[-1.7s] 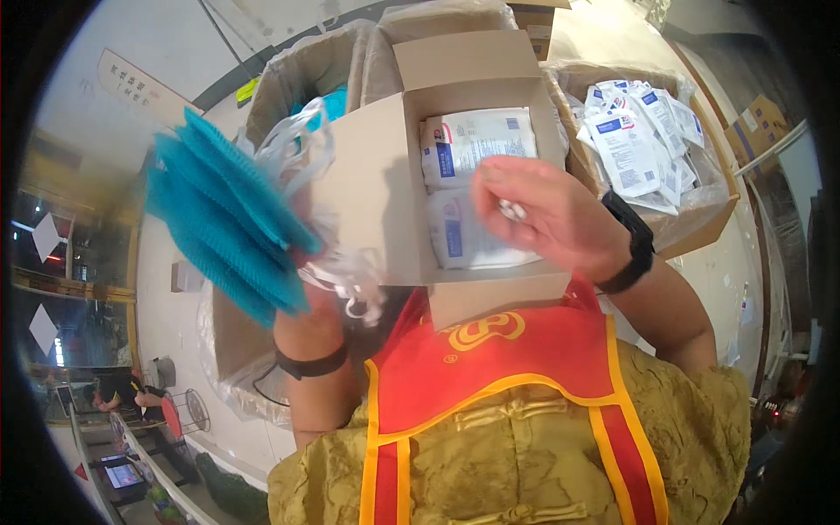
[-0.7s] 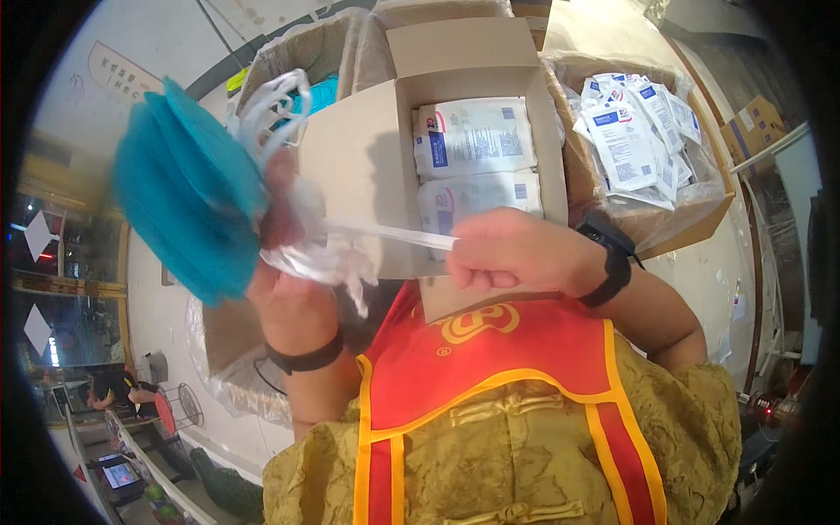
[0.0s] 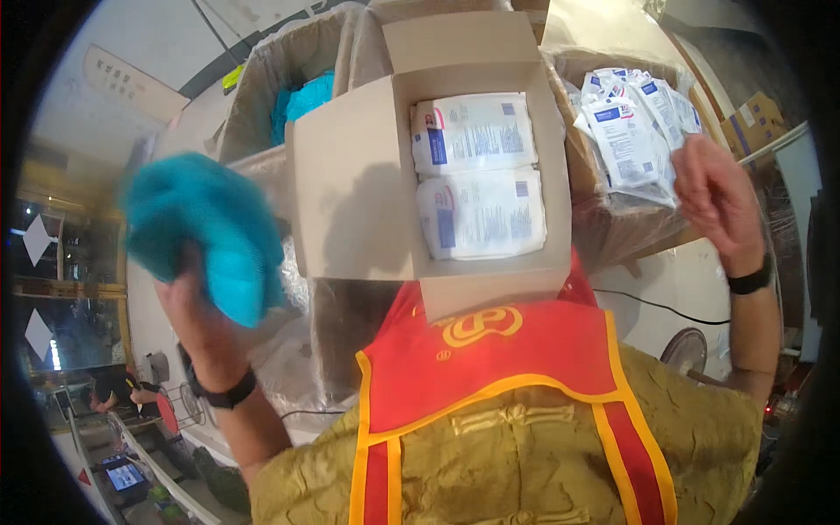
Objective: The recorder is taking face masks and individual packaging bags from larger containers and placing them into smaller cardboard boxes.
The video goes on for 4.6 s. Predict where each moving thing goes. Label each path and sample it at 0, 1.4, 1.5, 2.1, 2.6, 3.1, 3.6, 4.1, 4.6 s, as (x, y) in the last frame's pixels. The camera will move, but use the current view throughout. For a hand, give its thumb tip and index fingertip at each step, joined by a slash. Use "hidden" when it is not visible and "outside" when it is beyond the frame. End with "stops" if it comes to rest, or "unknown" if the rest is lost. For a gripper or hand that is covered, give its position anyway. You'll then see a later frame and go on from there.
stack of teal face masks with white straps: (207, 230) (244, 172) (242, 176) (216, 184) (217, 183) (197, 189) (352, 309) (387, 349) (204, 222)
left hand: (207, 249)/(207, 222) (255, 202)/(297, 145) (248, 192)/(287, 140) (237, 191)/(254, 143) (253, 167)/(289, 148) (233, 170)/(254, 153) (293, 234)/(275, 186) (345, 337)/(335, 310) (211, 231)/(216, 197)
right hand: (689, 170)/(693, 202) (408, 249)/(399, 298) (407, 251)/(401, 299) (418, 290)/(413, 318) (414, 282)/(419, 320) (412, 289)/(404, 321) (474, 262)/(487, 293) (605, 328)/(620, 329) (567, 194)/(565, 224)

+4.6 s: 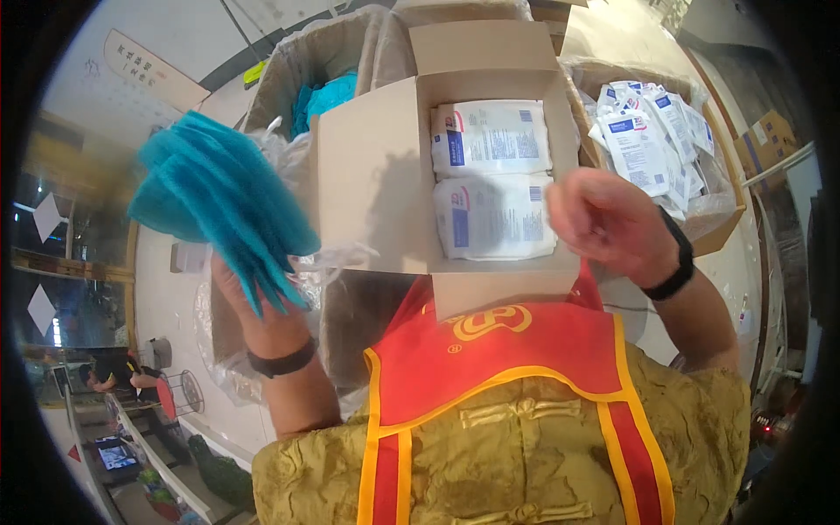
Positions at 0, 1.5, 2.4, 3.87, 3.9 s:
stack of teal face masks with white straps: (226, 203) (258, 141) (296, 137) (404, 337) (391, 332)
left hand: (232, 212)/(239, 181) (225, 170)/(263, 106) (247, 172)/(302, 97) (353, 343)/(343, 306) (349, 346)/(340, 309)
right hand: (580, 195)/(577, 224) (427, 253)/(443, 284) (446, 260)/(453, 277) (607, 283)/(624, 292) (611, 291)/(625, 300)

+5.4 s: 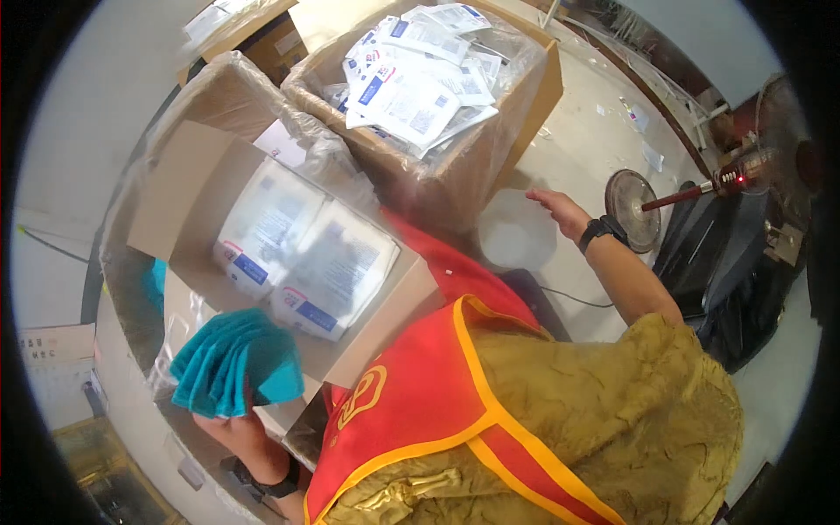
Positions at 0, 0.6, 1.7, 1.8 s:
stack of teal face masks with white straps: (236, 364) (287, 372) (241, 307) (241, 308)
left hand: (234, 374)/(212, 358) (260, 364)/(247, 354) (242, 353)/(219, 325) (238, 352)/(217, 325)
right hand: (536, 187)/(528, 196) (335, 314)/(262, 277) (196, 268)/(199, 273) (198, 271)/(201, 277)

